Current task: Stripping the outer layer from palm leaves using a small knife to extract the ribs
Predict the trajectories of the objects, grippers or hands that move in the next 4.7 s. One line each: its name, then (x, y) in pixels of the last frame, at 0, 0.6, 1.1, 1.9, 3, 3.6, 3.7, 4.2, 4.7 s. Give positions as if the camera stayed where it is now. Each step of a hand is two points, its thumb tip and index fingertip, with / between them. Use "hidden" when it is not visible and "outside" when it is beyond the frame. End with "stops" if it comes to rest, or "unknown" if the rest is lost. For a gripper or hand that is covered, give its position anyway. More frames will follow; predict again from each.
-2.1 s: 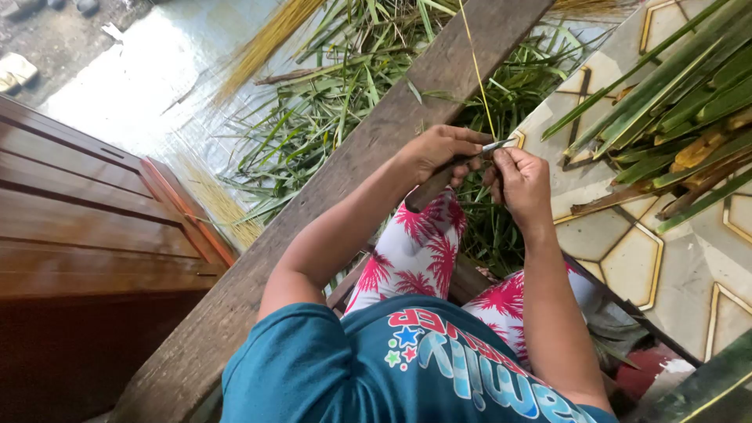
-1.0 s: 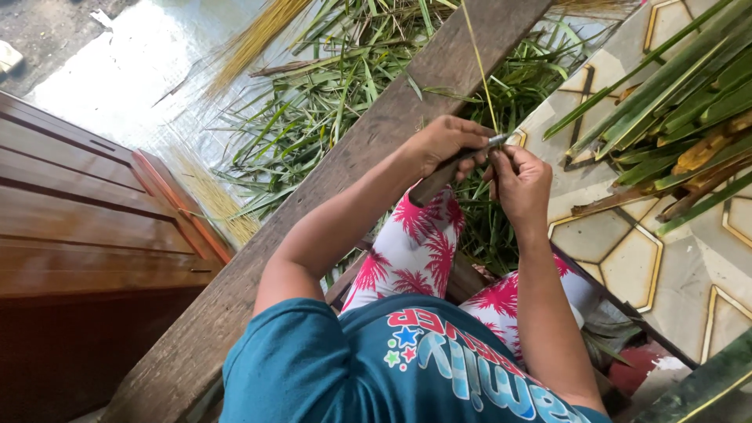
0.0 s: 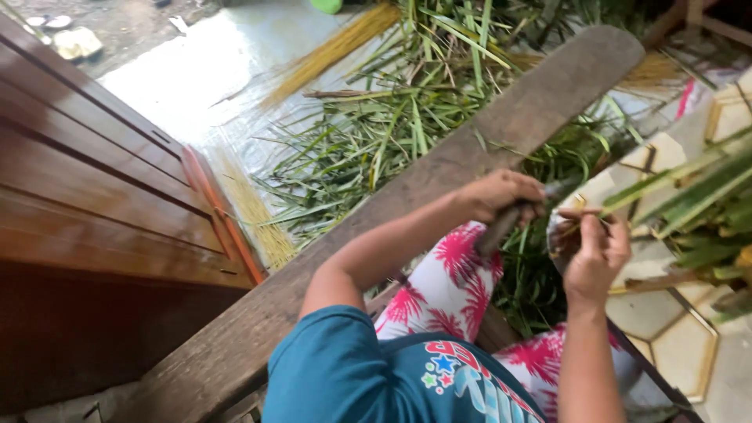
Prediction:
small wooden-handled knife: (519, 214) (519, 233) (519, 230) (523, 243) (531, 247) (520, 225) (523, 226) (525, 214) (508, 179)
thin yellow palm rib: (611, 216) (603, 235) (599, 262) (575, 290) (577, 249) (565, 264) (567, 266) (569, 250) (562, 217)
left hand: (545, 198)/(545, 201) (554, 221)/(552, 230) (552, 213)/(547, 222) (556, 238)/(548, 244) (558, 236)/(572, 232) (542, 211)/(556, 205) (544, 212)/(560, 206) (547, 202)/(563, 196) (533, 166)/(545, 159)
right hand: (589, 215)/(577, 212) (577, 223)/(584, 218) (556, 225)/(563, 218) (583, 321)/(605, 305) (578, 267)/(571, 270) (558, 224)/(554, 220) (560, 224)/(555, 221) (561, 216)/(552, 218) (557, 198)/(550, 194)

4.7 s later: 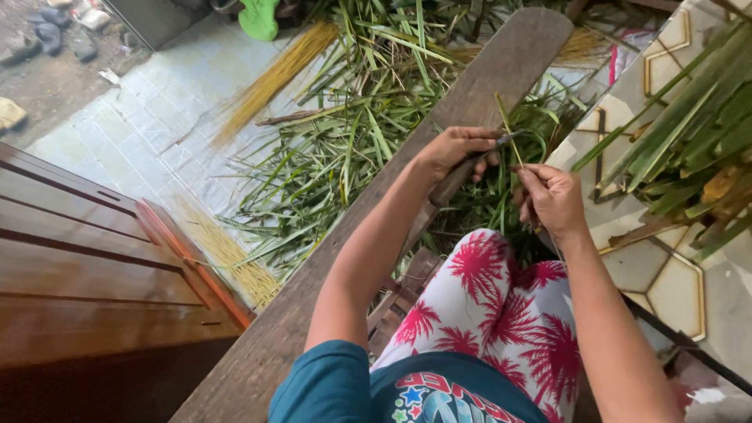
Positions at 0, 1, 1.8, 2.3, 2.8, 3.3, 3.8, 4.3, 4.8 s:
small wooden-handled knife: (472, 163) (443, 144) (421, 135) (412, 138) (446, 167) (447, 153) (485, 162) (468, 148) (408, 109)
thin yellow palm rib: (531, 188) (515, 185) (516, 185) (533, 191) (549, 229) (555, 214) (546, 195) stops
left hand: (493, 145)/(502, 137) (461, 124)/(469, 106) (441, 121)/(452, 110) (435, 114)/(439, 101) (474, 144)/(475, 150) (461, 121)/(469, 123) (510, 142)/(519, 129) (481, 121)/(487, 107) (416, 80)/(414, 67)
right hand: (522, 171)/(514, 169) (508, 179)/(498, 175) (504, 177)/(496, 177) (520, 171)/(515, 165) (545, 159)/(538, 154) (546, 160)/(539, 155) (536, 166)/(531, 162) (528, 171)/(520, 168) (527, 171)/(515, 173)

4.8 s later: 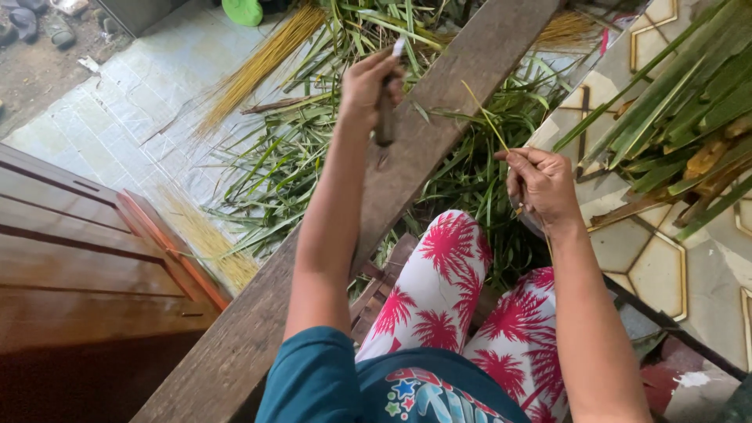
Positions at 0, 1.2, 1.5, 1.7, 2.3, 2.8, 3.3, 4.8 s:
small wooden-handled knife: (388, 94) (456, 147) (422, 126) (418, 131) (406, 116) (429, 130) (446, 145) (470, 126)
left hand: (394, 63)/(392, 50) (481, 127)/(491, 115) (442, 95)/(444, 79) (440, 98)/(449, 87) (413, 86)/(417, 73) (444, 100)/(450, 88) (469, 120)/(478, 106) (482, 133)/(501, 113)

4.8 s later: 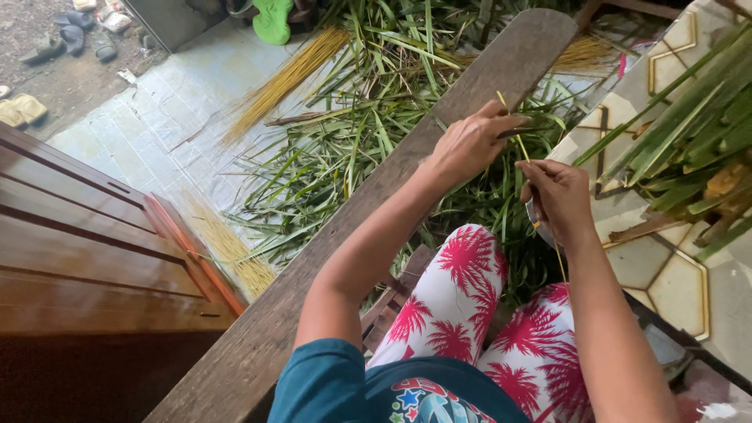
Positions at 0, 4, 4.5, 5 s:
small wooden-handled knife: (493, 136) (517, 204) (512, 204) (530, 205)
left hand: (505, 143)/(525, 124) (544, 188)/(553, 202) (536, 187)/(542, 198) (554, 187)/(559, 200)

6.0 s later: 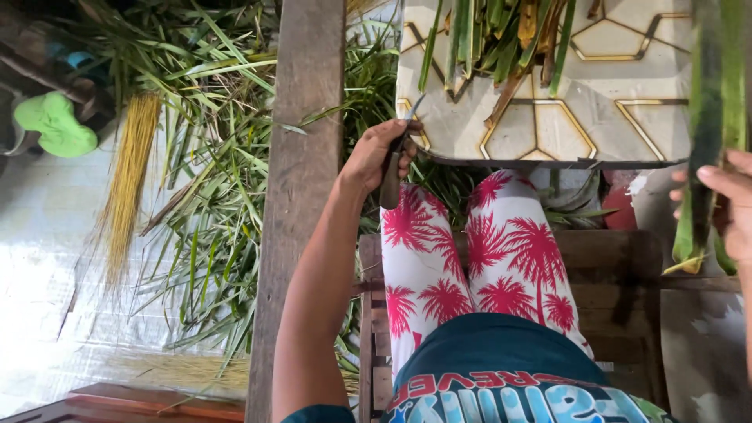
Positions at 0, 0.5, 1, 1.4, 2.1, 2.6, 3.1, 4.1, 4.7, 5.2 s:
small wooden-handled knife: (396, 149) (393, 147) (365, 131) (350, 122) (372, 119) (385, 125) (386, 127) (383, 133) stops
dark green palm leaf: (703, 129) (562, 109) (365, 107) (309, 98) (365, 42) (352, 32) (357, 31) (359, 47) (351, 49) (298, 61)
left hand: (404, 120)/(420, 128) (405, 119)/(421, 115) (383, 100)/(378, 109) (364, 94)/(357, 116) (361, 90)/(368, 81) (381, 97)/(388, 80) (383, 103)/(396, 107) (378, 107)/(392, 113) (379, 111)/(389, 122) (377, 105)/(380, 101)
right hand: (700, 167)/(710, 154) (573, 159)/(571, 133) (430, 140)/(431, 121) (426, 151)/(422, 106) (427, 75)/(429, 73) (405, 66)/(408, 66) (401, 68)/(405, 70) (399, 76)/(411, 75) (399, 81)/(409, 74) (394, 101)/(402, 92)

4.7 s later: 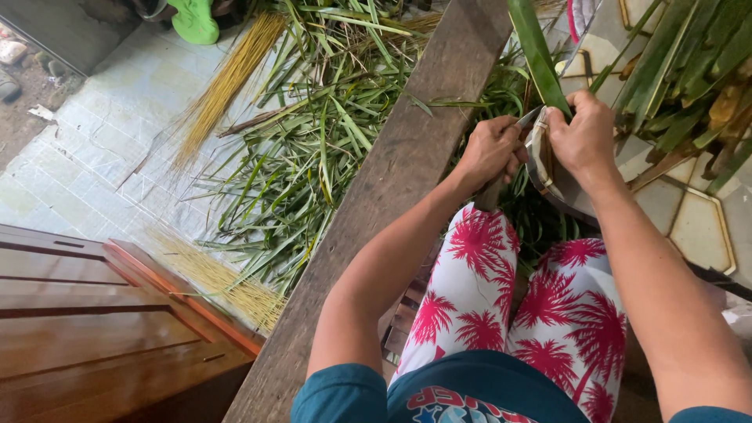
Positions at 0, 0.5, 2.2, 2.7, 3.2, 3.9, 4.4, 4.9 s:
small wooden-handled knife: (505, 150) (501, 151) (360, 110) (343, 116) (381, 118) (469, 134) (487, 133) (458, 122)
dark green palm leaf: (537, 56) (483, 45) hidden hidden (577, 11) (463, 79) (463, 77) (450, 89)
left hand: (518, 127)/(523, 142) (515, 120)/(516, 117) (363, 78)/(365, 77) (332, 94)/(340, 91) (378, 85)/(384, 77) (481, 76)/(483, 104) (489, 86)/(489, 107) (443, 80)/(451, 91)
right hand: (549, 106)/(561, 103) (532, 123)/(545, 118) unknown

